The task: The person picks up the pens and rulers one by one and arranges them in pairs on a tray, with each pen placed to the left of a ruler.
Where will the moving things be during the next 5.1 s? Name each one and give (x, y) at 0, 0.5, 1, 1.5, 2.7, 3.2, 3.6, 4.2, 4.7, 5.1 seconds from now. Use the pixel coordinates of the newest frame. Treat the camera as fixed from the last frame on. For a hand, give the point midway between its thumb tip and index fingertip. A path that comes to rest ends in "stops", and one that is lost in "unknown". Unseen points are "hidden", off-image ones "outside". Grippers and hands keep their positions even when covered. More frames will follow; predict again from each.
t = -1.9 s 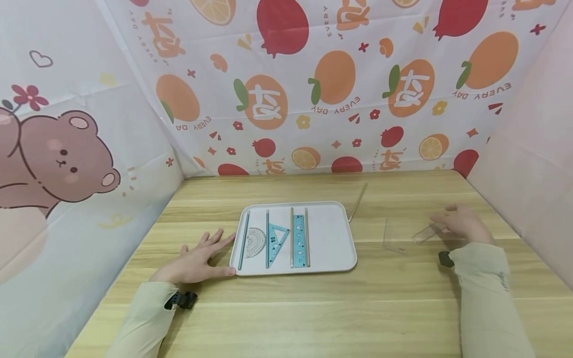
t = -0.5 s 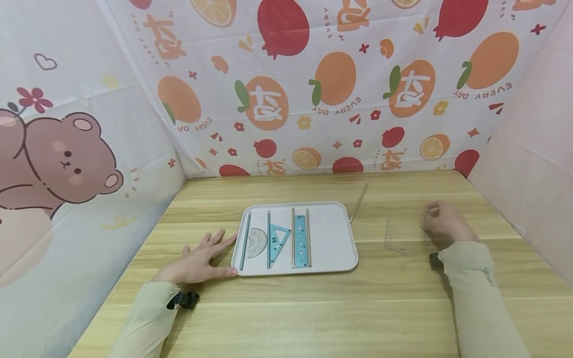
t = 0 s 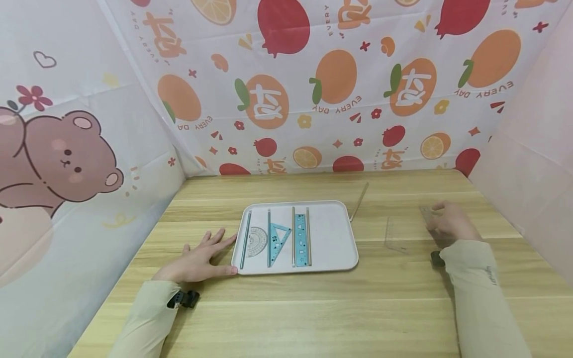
clear straight ruler: (429, 221) (425, 222) (421, 222) (413, 218) (388, 216) (377, 216) (369, 217) (359, 217) (348, 220) (340, 222)
right hand: (420, 219) (413, 220) (411, 218) (400, 206) (376, 202) (364, 201) (357, 201) (346, 201) (335, 202) (327, 203)

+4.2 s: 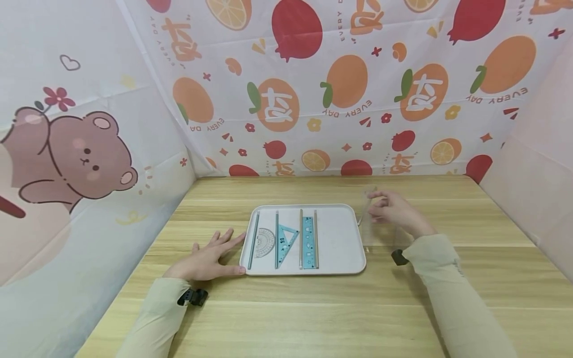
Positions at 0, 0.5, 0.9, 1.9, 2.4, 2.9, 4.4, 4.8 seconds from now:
clear straight ruler: (367, 221) (356, 223) (348, 225) (334, 229) (330, 231) (325, 233) stops
right hand: (354, 204) (343, 205) (335, 206) (320, 211) (316, 213) (311, 216) (309, 224) (310, 223)

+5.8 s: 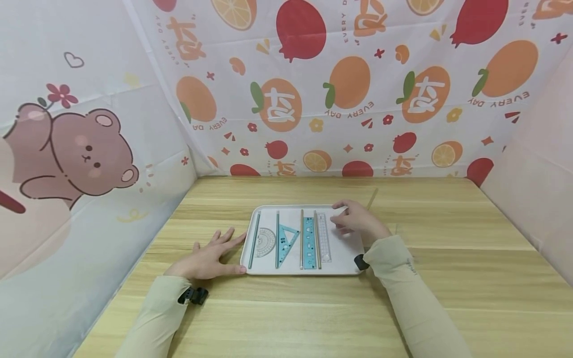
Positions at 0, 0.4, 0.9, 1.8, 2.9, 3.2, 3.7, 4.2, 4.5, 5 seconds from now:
right hand: (317, 215) (325, 211) (337, 206) (353, 206) (350, 214) (349, 216) (353, 220) (356, 217) stops

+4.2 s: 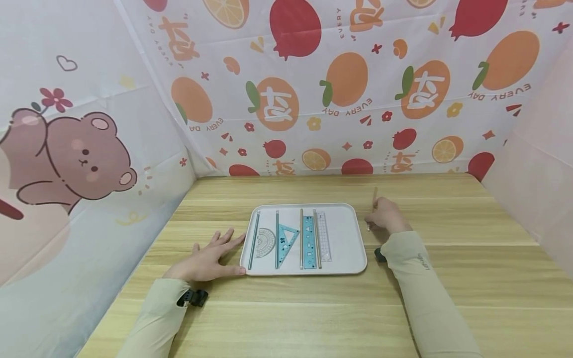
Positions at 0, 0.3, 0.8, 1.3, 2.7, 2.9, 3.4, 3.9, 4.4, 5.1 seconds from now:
tan wooden pencil: (372, 208) (373, 209) (372, 210) (370, 211) (357, 214) (355, 218) (350, 223) (343, 228) (336, 233) (332, 236)
right hand: (356, 216) (355, 217) (358, 215) (355, 214) (342, 214) (340, 218) (335, 224) (327, 230) (321, 236) (316, 242)

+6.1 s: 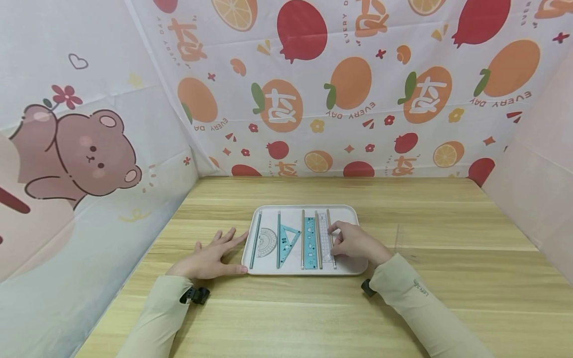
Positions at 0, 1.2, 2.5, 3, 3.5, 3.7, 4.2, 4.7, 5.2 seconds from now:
right hand: (314, 244) (318, 239) (340, 223) (358, 220) (375, 222) (382, 223) (389, 228) (384, 233) (379, 235)

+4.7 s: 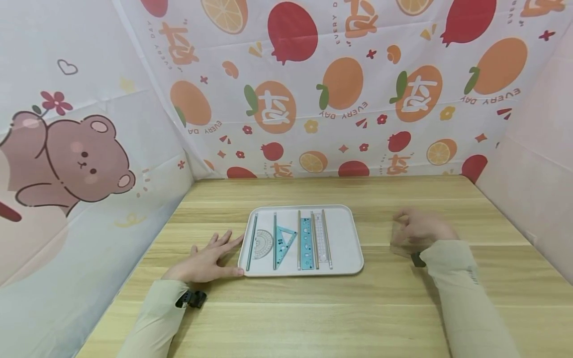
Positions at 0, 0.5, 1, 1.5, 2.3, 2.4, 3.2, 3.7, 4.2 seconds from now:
clear triangle ruler: (398, 241) (394, 237) (394, 236) (391, 235) (387, 232) (385, 232) (376, 231) (365, 232) (351, 238)
right hand: (379, 231) (374, 234) (375, 235) (375, 228) (370, 222) (369, 221) (360, 218) (348, 220) (336, 229)

